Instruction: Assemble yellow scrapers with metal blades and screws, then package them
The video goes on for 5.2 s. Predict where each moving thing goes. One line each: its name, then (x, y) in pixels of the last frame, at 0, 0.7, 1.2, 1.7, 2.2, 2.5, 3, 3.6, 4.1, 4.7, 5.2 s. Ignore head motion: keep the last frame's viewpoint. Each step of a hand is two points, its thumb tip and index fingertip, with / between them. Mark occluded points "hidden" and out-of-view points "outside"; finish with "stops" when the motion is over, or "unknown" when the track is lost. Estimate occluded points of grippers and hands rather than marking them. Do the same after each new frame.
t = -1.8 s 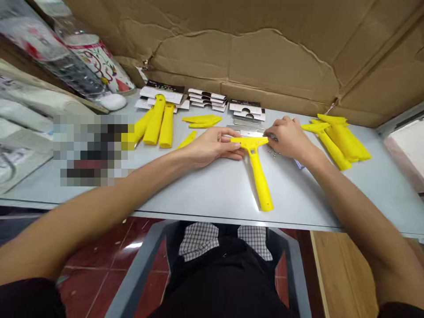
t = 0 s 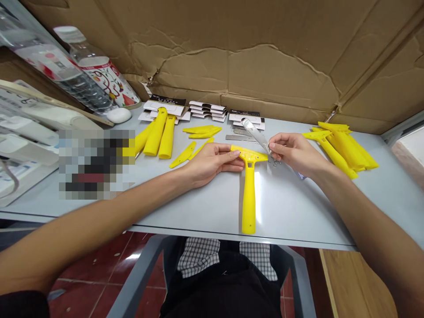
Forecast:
metal scraper blade: (256, 135) (253, 141) (251, 150) (250, 151) (250, 151) (250, 151) (249, 151) (247, 154) (249, 153) stops
right hand: (263, 145)/(268, 148) (263, 148)/(267, 151) (262, 153)/(265, 155) (260, 155)/(264, 156) (261, 155)/(265, 157) (262, 155)/(265, 157) (261, 155)/(263, 156) (260, 154)/(259, 157) (260, 156)/(263, 150) (258, 154)/(259, 152) (258, 156)/(260, 156)

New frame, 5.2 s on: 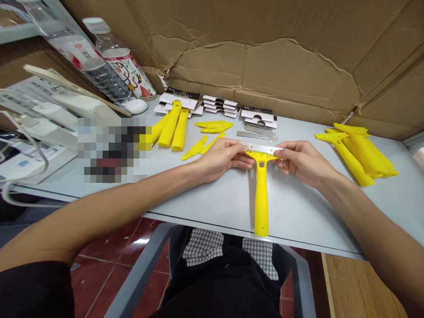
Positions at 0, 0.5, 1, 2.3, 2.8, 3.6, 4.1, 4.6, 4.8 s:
yellow clamp plate: (212, 143) (212, 143) (212, 143) (212, 143) (212, 143) (219, 139) (219, 135) (223, 127) (223, 130)
yellow clamp plate: (195, 148) (195, 148) (195, 148) (203, 139) (205, 139) hidden hidden (206, 138) (206, 138)
left hand: (250, 148)/(254, 153) (248, 150)/(251, 154) (227, 120)/(227, 118) (199, 143)/(213, 131) (203, 142)/(218, 137) (217, 148)/(212, 149) (215, 141)/(224, 134) (222, 129)/(222, 129) (219, 130)/(222, 125)

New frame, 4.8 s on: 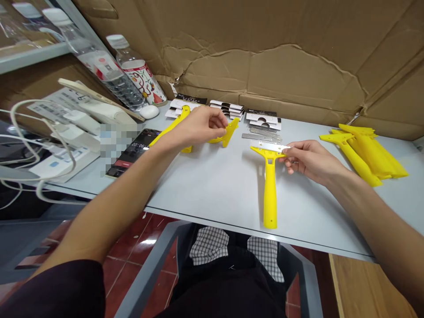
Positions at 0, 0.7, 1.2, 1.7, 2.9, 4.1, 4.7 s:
yellow clamp plate: (229, 133) (222, 124) (254, 134) (271, 149) (266, 152) stops
left hand: (225, 133)/(228, 127) (220, 128)/(222, 120) (249, 136)/(243, 131) (262, 147)/(256, 146) (257, 152)/(255, 140) (255, 151)/(249, 139) (253, 144)/(253, 141)
right hand: (277, 153)/(281, 157) (277, 153)/(281, 157) (277, 153)/(280, 157) (276, 157)/(275, 155) (276, 156)/(276, 156) (280, 144)/(281, 147) (275, 154)/(279, 150)

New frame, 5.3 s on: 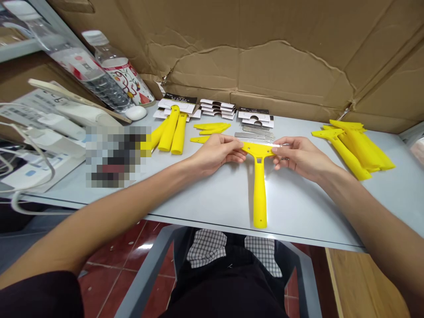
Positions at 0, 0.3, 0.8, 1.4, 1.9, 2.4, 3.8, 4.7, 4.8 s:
yellow scraper handle: (260, 186) (260, 186) (259, 190) (263, 195) (261, 191) (257, 191) stops
metal scraper blade: (261, 142) (260, 141) (257, 145) (263, 151) (263, 147) (260, 147) stops
yellow clamp plate: (258, 149) (258, 148) (257, 152) (259, 158) (260, 153) stops
left hand: (244, 144)/(245, 148) (248, 145)/(252, 150) (247, 150)/(251, 157) (251, 148)/(251, 162) (250, 148)/(254, 155) (249, 150)/(252, 156) (247, 146)/(249, 153) stops
right hand: (268, 151)/(273, 148) (268, 152)/(272, 147) (263, 152)/(266, 149) (259, 160)/(265, 154) (263, 154)/(267, 150) (267, 144)/(270, 148) (296, 147)/(291, 147) (283, 152)/(277, 154) (282, 155)/(276, 158)

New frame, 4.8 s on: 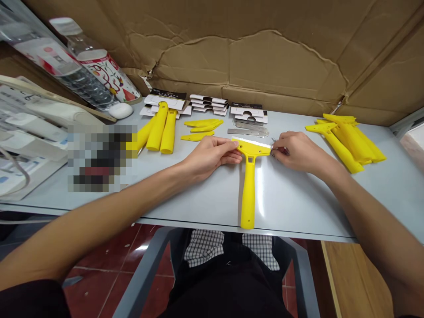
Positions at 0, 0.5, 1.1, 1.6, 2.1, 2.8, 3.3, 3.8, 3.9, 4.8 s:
small metal screw: hidden (271, 154) (263, 149) (254, 153) (253, 152) (254, 152) (247, 152) (246, 151) (245, 150) (243, 142)
left hand: (240, 143)/(242, 150) (240, 142)/(242, 150) (245, 149)/(247, 157) (247, 150)/(249, 159) (247, 150)/(249, 158) (246, 147)/(249, 156) (247, 147)/(249, 157) (248, 148)/(248, 156) (248, 147)/(249, 156) (242, 140)/(244, 147)
right hand: (276, 151)/(270, 154) (278, 154)/(271, 158) (268, 148)/(265, 151) (259, 153)/(254, 157) (258, 152)/(253, 155) (270, 150)/(257, 155) (267, 153)/(248, 153) (265, 155)/(247, 155) (267, 153)/(247, 150) (260, 150)/(266, 148)

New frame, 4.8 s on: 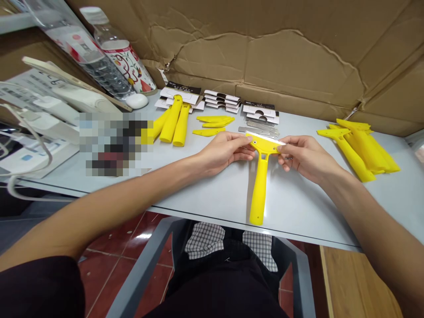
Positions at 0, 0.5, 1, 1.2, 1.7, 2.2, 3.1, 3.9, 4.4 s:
yellow scraper handle: (260, 181) (261, 179) (246, 166) (247, 158) (248, 157) (247, 157) (247, 179) (249, 185) (248, 174)
yellow clamp plate: (265, 145) (265, 143) (265, 136) (265, 136) (266, 138) (264, 141) (266, 147) (263, 149) (267, 143)
small metal screw: (255, 141) (255, 141) (257, 130) hidden hidden hidden (260, 142) (260, 139) (260, 136)
left hand: (254, 139)/(256, 145) (253, 138)/(255, 143) (261, 161)/(255, 122) (258, 158)/(260, 126) (253, 157)/(259, 131) (258, 155)/(260, 146) (257, 139)/(257, 135) (256, 143)/(256, 147) (266, 166)/(259, 124)
right hand: (272, 150)/(277, 149) (274, 149)/(277, 141) (274, 147)/(281, 138) (273, 148)/(281, 140) (272, 151)/(280, 141) (269, 153)/(277, 144) (267, 150)/(271, 145) (266, 151)/(267, 149) (269, 147)/(274, 143)

